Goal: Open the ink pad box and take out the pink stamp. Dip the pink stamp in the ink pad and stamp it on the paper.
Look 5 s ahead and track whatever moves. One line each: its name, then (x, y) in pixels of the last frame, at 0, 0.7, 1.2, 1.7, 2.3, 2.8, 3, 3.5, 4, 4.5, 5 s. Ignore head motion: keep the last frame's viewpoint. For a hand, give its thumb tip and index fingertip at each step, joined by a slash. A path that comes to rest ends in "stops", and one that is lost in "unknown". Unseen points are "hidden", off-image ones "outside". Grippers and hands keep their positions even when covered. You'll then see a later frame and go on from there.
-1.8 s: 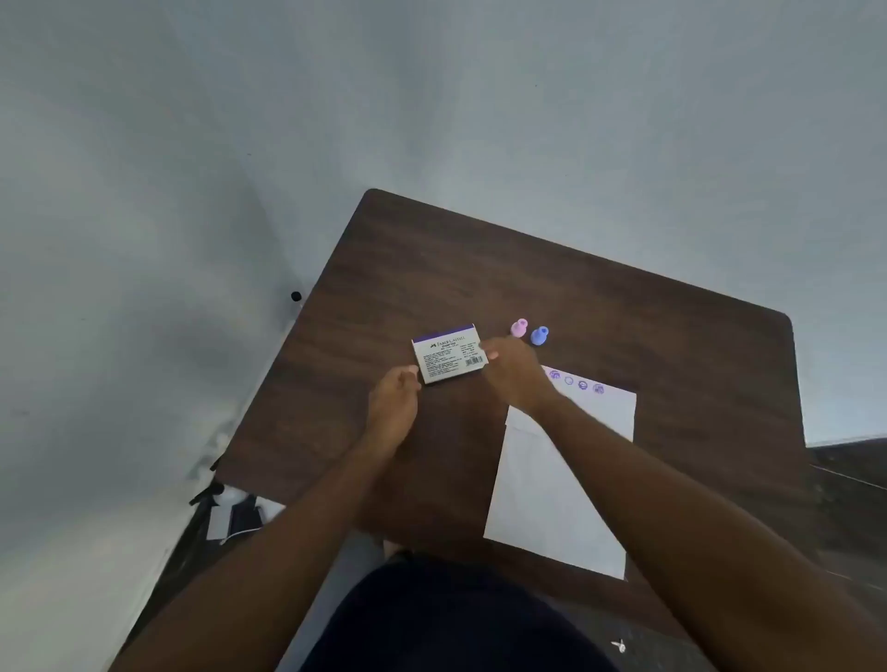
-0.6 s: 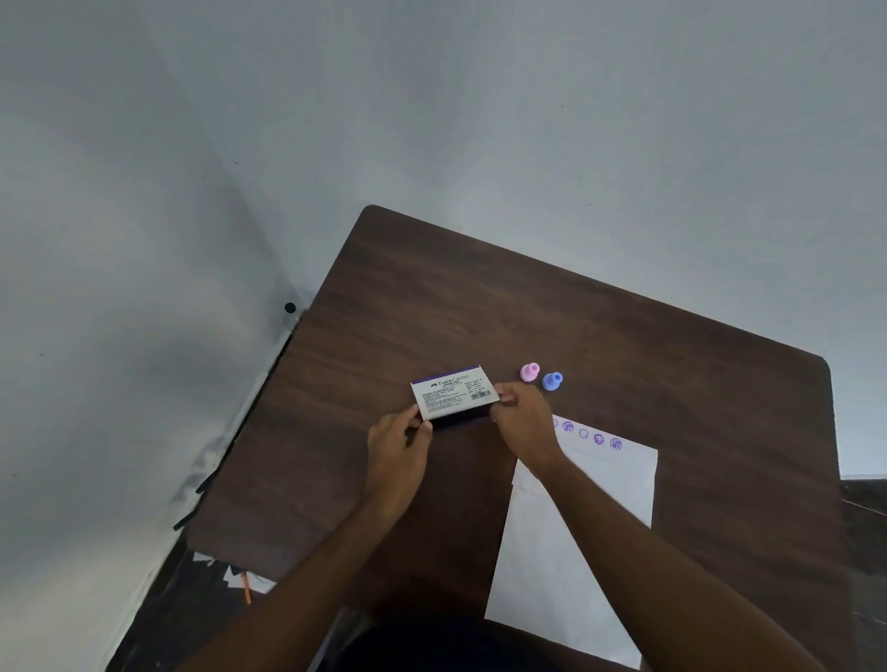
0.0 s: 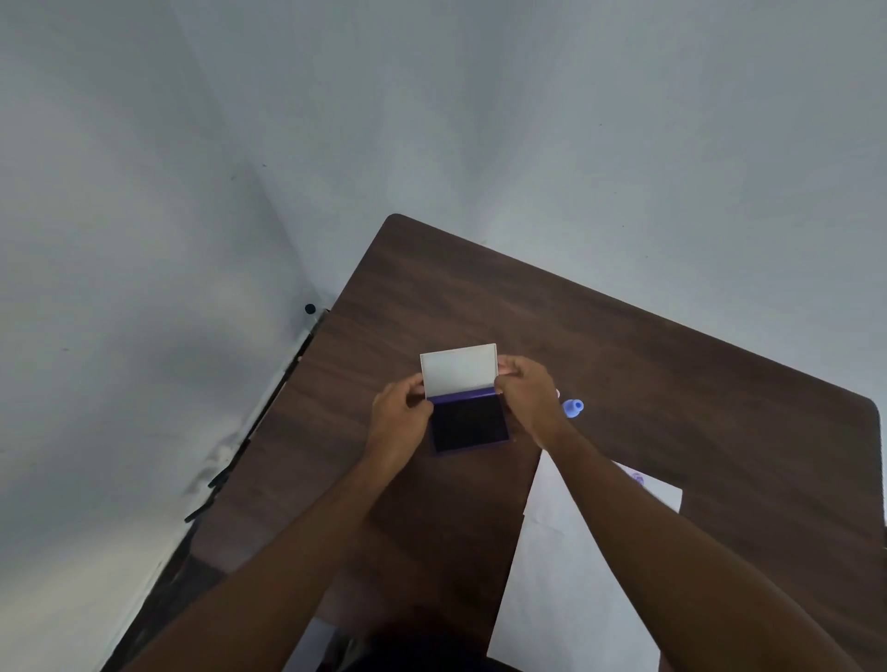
small pink stamp: (559, 394) (559, 394) (559, 394) (549, 390) (526, 434) (521, 430) (522, 431) (505, 431) (474, 441) (463, 433) (479, 409)
round pink stamp cap: hidden hidden hidden hidden (507, 432) (502, 427) (503, 429) (445, 433) (387, 450) (379, 454) (377, 454)
left hand: (429, 402)/(425, 374) (430, 399)/(424, 374) (457, 418)/(471, 396) (471, 431)/(486, 411) (510, 438)/(504, 412) (506, 435)/(502, 414) (509, 442)/(506, 419) (453, 449)/(448, 426) (398, 456)/(388, 441) (380, 468)/(374, 444) (489, 430)/(476, 385)
right hand: (500, 379)/(497, 364) (499, 377)/(496, 373) (551, 394)/(564, 390) (551, 382)/(560, 401) (518, 433)/(521, 427) (517, 430)/(520, 423) (516, 432)/(518, 426) (501, 436)/(500, 420) (469, 443)/(466, 432) (470, 435)/(457, 423) (482, 416)/(457, 401)

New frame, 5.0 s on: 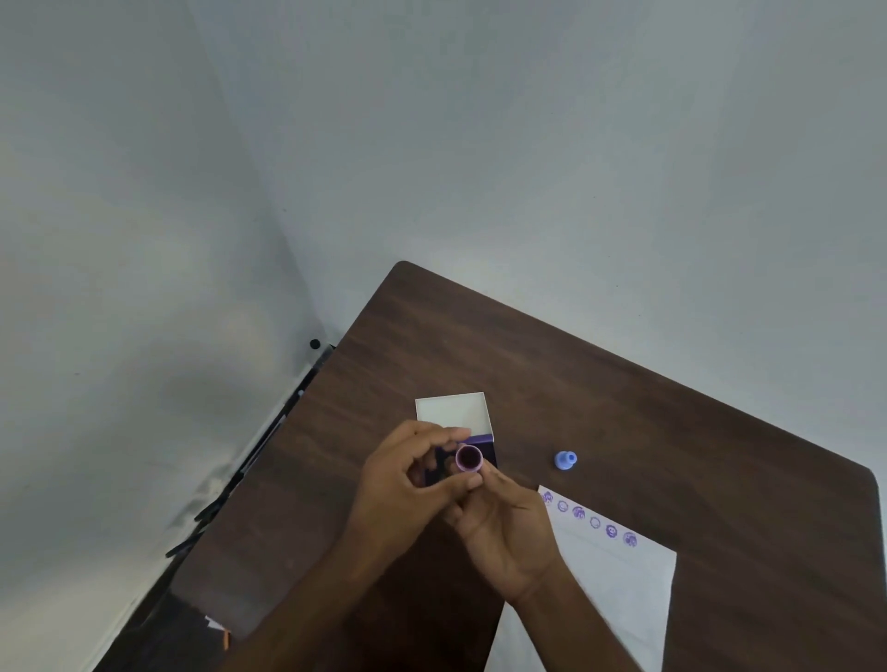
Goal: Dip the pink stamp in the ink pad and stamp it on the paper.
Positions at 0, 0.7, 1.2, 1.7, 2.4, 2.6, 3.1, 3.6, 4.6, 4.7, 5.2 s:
small pink stamp: (468, 457) (477, 463) (460, 469) (458, 468) (494, 482) (558, 528) (665, 559) (658, 553) stops
left hand: (476, 480)/(466, 434) (462, 478)/(448, 439) (450, 503)/(428, 443) (447, 498)/(429, 443) (449, 503)/(433, 441) (459, 498)/(455, 447) (601, 583)/(623, 547) (603, 571)/(633, 542) (602, 571)/(635, 540) (601, 570)/(635, 541) (597, 574)/(628, 544)
right hand: (471, 465)/(448, 448) (475, 463)/(468, 459) (451, 490)/(460, 460) (449, 494)/(460, 455) (492, 494)/(499, 490) (556, 525)/(555, 542) (662, 553)/(660, 564) (655, 549)/(659, 557) (649, 540)/(654, 549) stops

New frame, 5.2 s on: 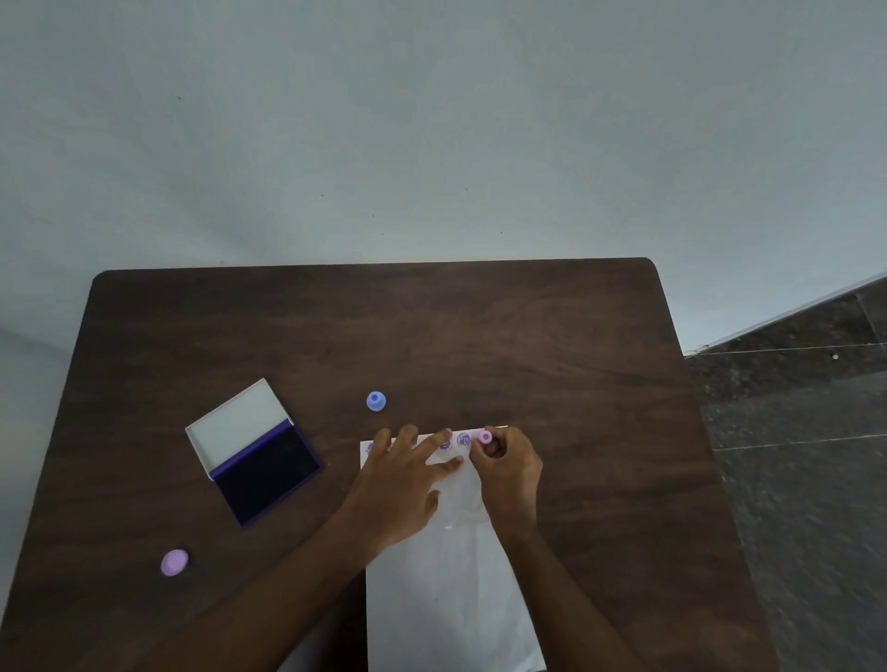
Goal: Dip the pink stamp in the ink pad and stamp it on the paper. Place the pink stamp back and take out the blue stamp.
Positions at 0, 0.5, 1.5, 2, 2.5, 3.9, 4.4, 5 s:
small pink stamp: (484, 436) (519, 442) (338, 477) (235, 519) (219, 534) (189, 543) (178, 545) (176, 536)
round pink stamp cap: (175, 563) (175, 563) (175, 563) (182, 558) (189, 553) (207, 529) (211, 524) (215, 514)
left hand: (441, 491)/(459, 447) (444, 488)/(460, 452) (299, 505)/(293, 485) (176, 560)/(163, 548) (175, 564)/(164, 555) (185, 556)/(176, 541) (184, 553)/(179, 534) (167, 545)/(169, 531)
right hand: (470, 433)/(480, 440) (508, 440)/(512, 444) (339, 473)/(348, 464) (246, 510)/(254, 491) (233, 527)/(237, 507) (207, 537)/(214, 516) (201, 540)/(208, 519) (201, 531)/(207, 510)

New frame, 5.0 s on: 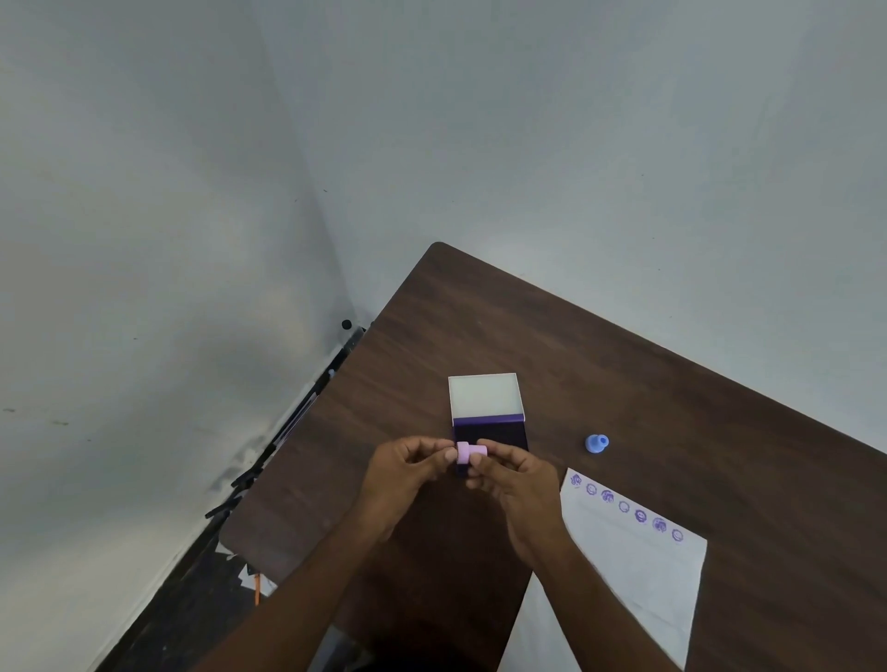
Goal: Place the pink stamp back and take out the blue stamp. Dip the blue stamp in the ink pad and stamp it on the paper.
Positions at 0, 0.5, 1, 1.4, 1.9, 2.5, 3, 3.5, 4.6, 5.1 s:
small pink stamp: (474, 452) (496, 453) (623, 455) (628, 457) (623, 451) hidden hidden (620, 454) stops
round pink stamp cap: (462, 452) (486, 450) (617, 456) hidden hidden hidden hidden hidden hidden hidden
small blue stamp: (597, 443) (597, 443) (597, 443) (597, 443) (597, 443) (598, 443) (601, 433) (568, 439) (495, 446) (478, 449)
round blue stamp cap: hidden hidden hidden hidden hidden hidden (589, 428) (556, 435) (417, 452) (406, 463)
left hand: (455, 453)/(454, 444) (470, 457)/(469, 445) (567, 458)/(573, 449) (596, 465)/(593, 431) (598, 463)/(594, 430) (586, 461)/(583, 430) (563, 438)/(553, 419) (555, 440)/(555, 417) (418, 467)/(415, 443) (406, 474)/(405, 449)
right hand: (472, 458)/(476, 446) (495, 452)/(500, 443) (621, 449)/(629, 450) (634, 449)/(631, 454) (622, 448)/(633, 441) (591, 445)/(598, 429) (604, 434)/(609, 426) (570, 440)/(569, 431) (495, 450)/(492, 436) (481, 452)/(472, 438)

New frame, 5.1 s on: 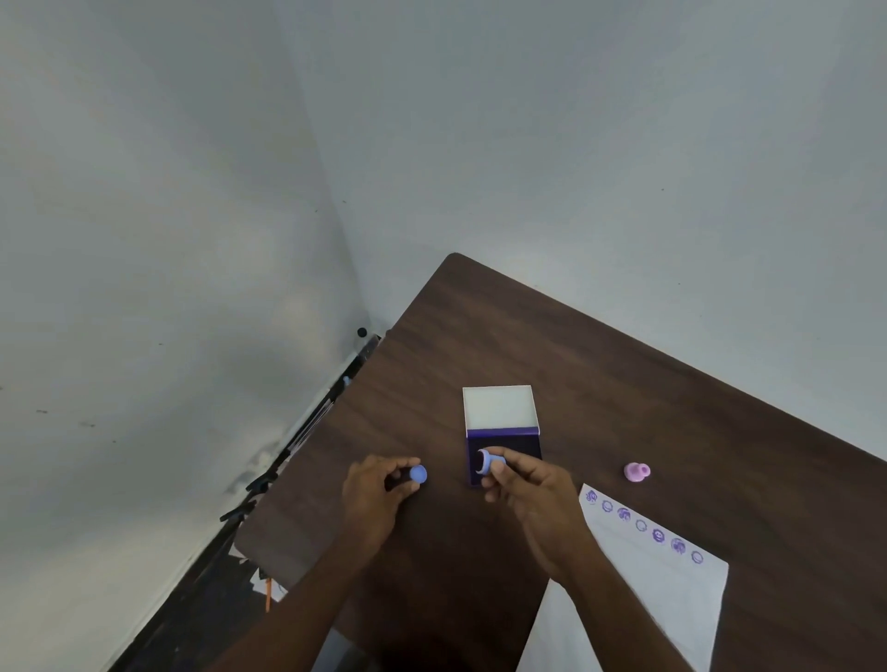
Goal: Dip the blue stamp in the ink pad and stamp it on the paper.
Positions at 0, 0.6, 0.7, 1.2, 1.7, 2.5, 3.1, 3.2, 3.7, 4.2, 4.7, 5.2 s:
small blue stamp: (491, 463) (491, 448) (494, 446) (506, 449) (508, 449) (516, 457) (503, 460) (502, 461) (501, 460) (561, 498) (734, 571) (732, 575)
left hand: (418, 486)/(418, 460) (477, 467)/(474, 431) (497, 470)/(493, 424) (511, 467)/(512, 422) (512, 466)/(520, 417) (494, 481)/(482, 438) (487, 489)/(473, 430) (486, 488)/(473, 429) (487, 486)/(474, 428) (523, 497)/(520, 445) (670, 585)/(695, 554) (667, 590)/(698, 565)
right hand: (494, 466)/(485, 452) (503, 453)/(482, 448) (502, 449)/(480, 440) (507, 452)/(483, 435) (508, 450)/(484, 431) (509, 457)/(519, 462) (496, 461)/(507, 457) (497, 462)/(506, 458) (495, 469)/(505, 456) (552, 508)/(562, 505) (721, 559)/(719, 577) (718, 567)/(721, 578)

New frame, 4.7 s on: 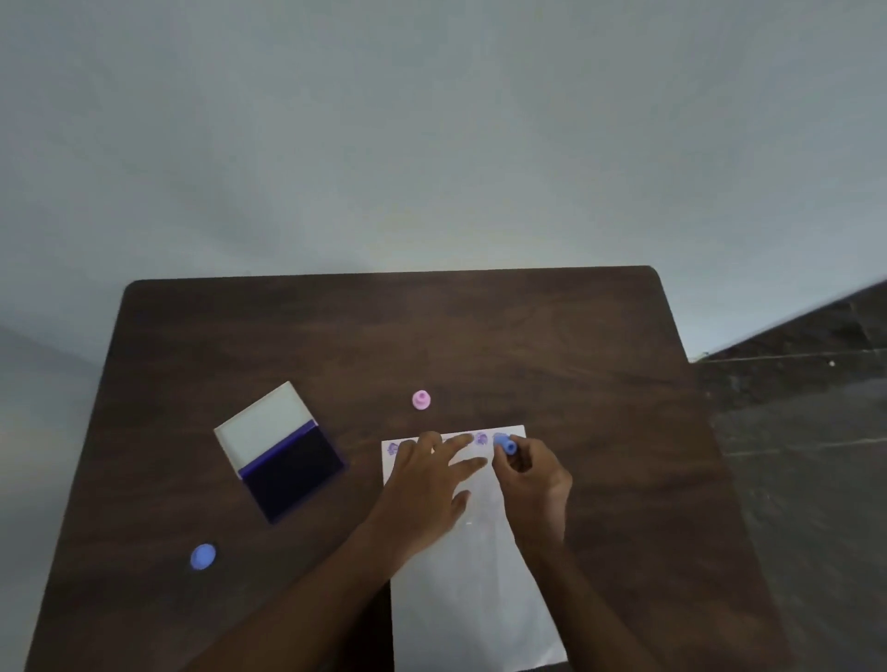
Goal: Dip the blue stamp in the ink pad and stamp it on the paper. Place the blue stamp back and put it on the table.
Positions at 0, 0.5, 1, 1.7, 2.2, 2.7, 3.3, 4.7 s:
small blue stamp: (506, 443) (520, 438) (518, 438) (518, 433) (544, 439) (477, 451) (337, 481) (244, 519)
left hand: (473, 486)/(482, 445) (482, 486)/(496, 447) (480, 476)/(500, 436) (480, 476)/(500, 437) (488, 464)/(501, 442) (436, 476)/(431, 456) (272, 525)/(272, 504) (201, 554)/(191, 543)
right hand: (491, 442)/(502, 453) (508, 439)/(515, 445) (511, 440)/(515, 442) (507, 432)/(515, 434) (534, 435)/(537, 441) (464, 450)/(475, 450) (332, 488)/(348, 474) (238, 528)/(259, 500)

